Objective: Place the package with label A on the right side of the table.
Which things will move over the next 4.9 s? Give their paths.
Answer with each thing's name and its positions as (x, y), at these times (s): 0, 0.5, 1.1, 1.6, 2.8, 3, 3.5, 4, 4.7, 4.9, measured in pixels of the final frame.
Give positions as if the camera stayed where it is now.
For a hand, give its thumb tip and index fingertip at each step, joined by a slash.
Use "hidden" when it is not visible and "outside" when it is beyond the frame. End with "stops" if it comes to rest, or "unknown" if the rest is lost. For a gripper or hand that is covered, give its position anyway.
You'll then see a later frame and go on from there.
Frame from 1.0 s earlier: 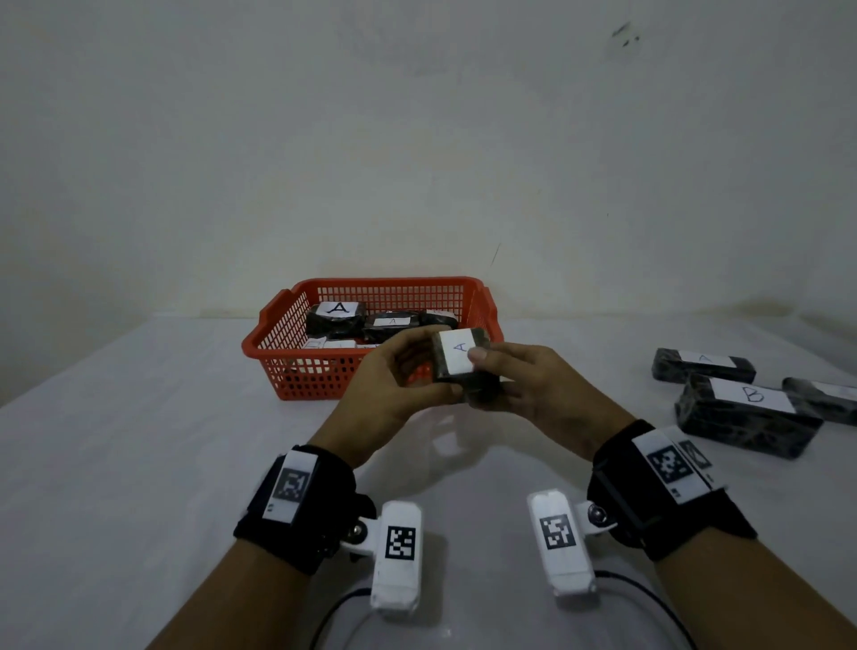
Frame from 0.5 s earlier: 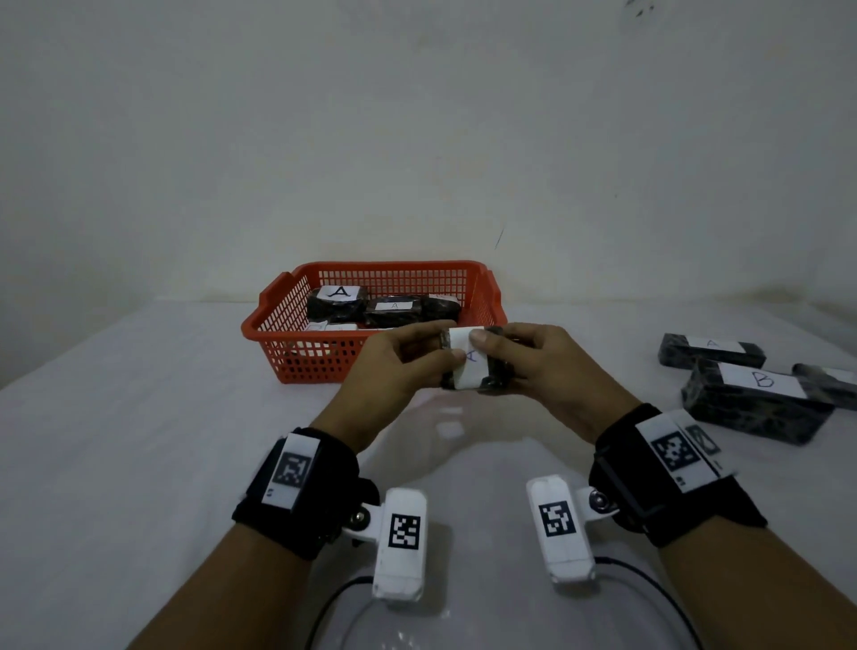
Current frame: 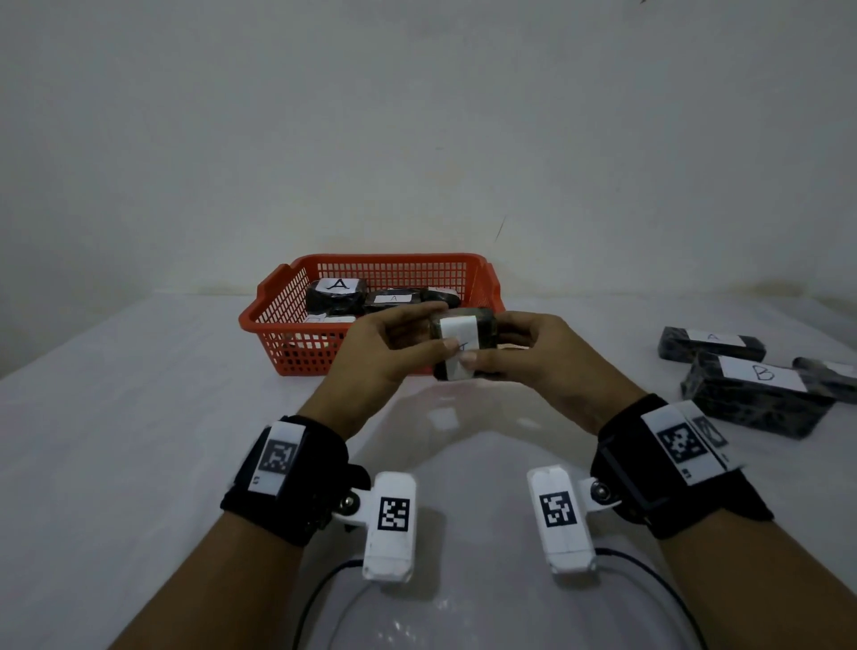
small dark camouflage package with white A label: (463, 343) (471, 344) (466, 341) (468, 362) (470, 335) (470, 346) (468, 342) (464, 346) (473, 353) (473, 357)
left hand: (449, 347)/(443, 308) (452, 337)/(460, 320) (451, 361)/(444, 311) (449, 348)/(458, 326) (457, 341)/(459, 318) (448, 340)/(456, 328) (452, 350)/(454, 321) (452, 340)/(452, 313) (460, 344)/(464, 326) (459, 346)/(465, 330)
right hand: (466, 354)/(462, 326) (478, 338)/(462, 332) (476, 349)/(459, 328) (470, 348)/(458, 345) (481, 349)/(465, 331) (483, 340)/(463, 339) (481, 354)/(468, 327) (477, 349)/(471, 325) (484, 338)/(460, 344) (483, 343)/(462, 343)

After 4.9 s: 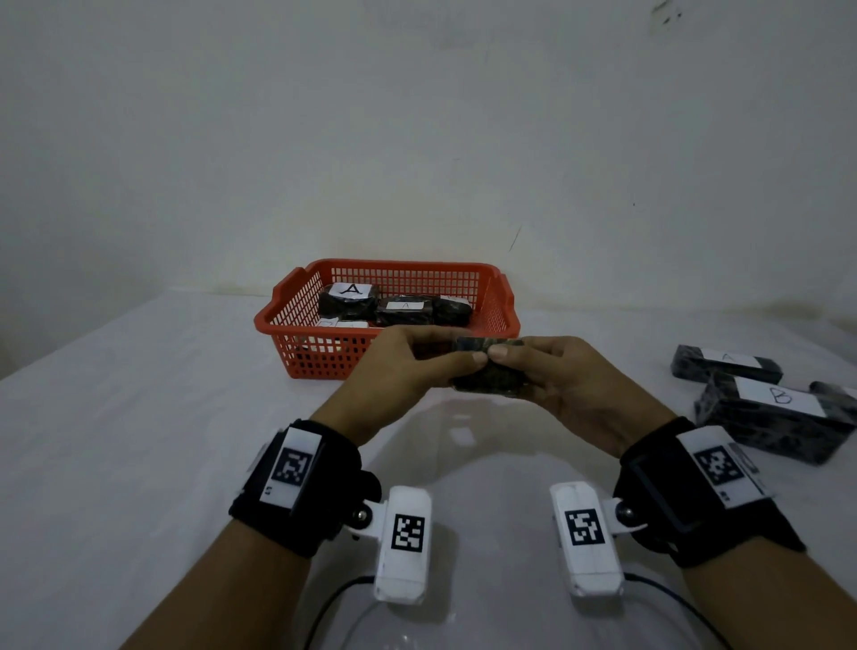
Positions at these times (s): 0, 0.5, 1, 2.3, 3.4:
small dark camouflage package with white A label: (487, 365) (474, 348) (503, 349) outside outside
left hand: (475, 354)/(480, 337) (461, 328)/(474, 348) (481, 342)/(485, 339) outside outside
right hand: (499, 351)/(476, 350) (490, 380)/(484, 333) (516, 344)/(504, 347) outside outside

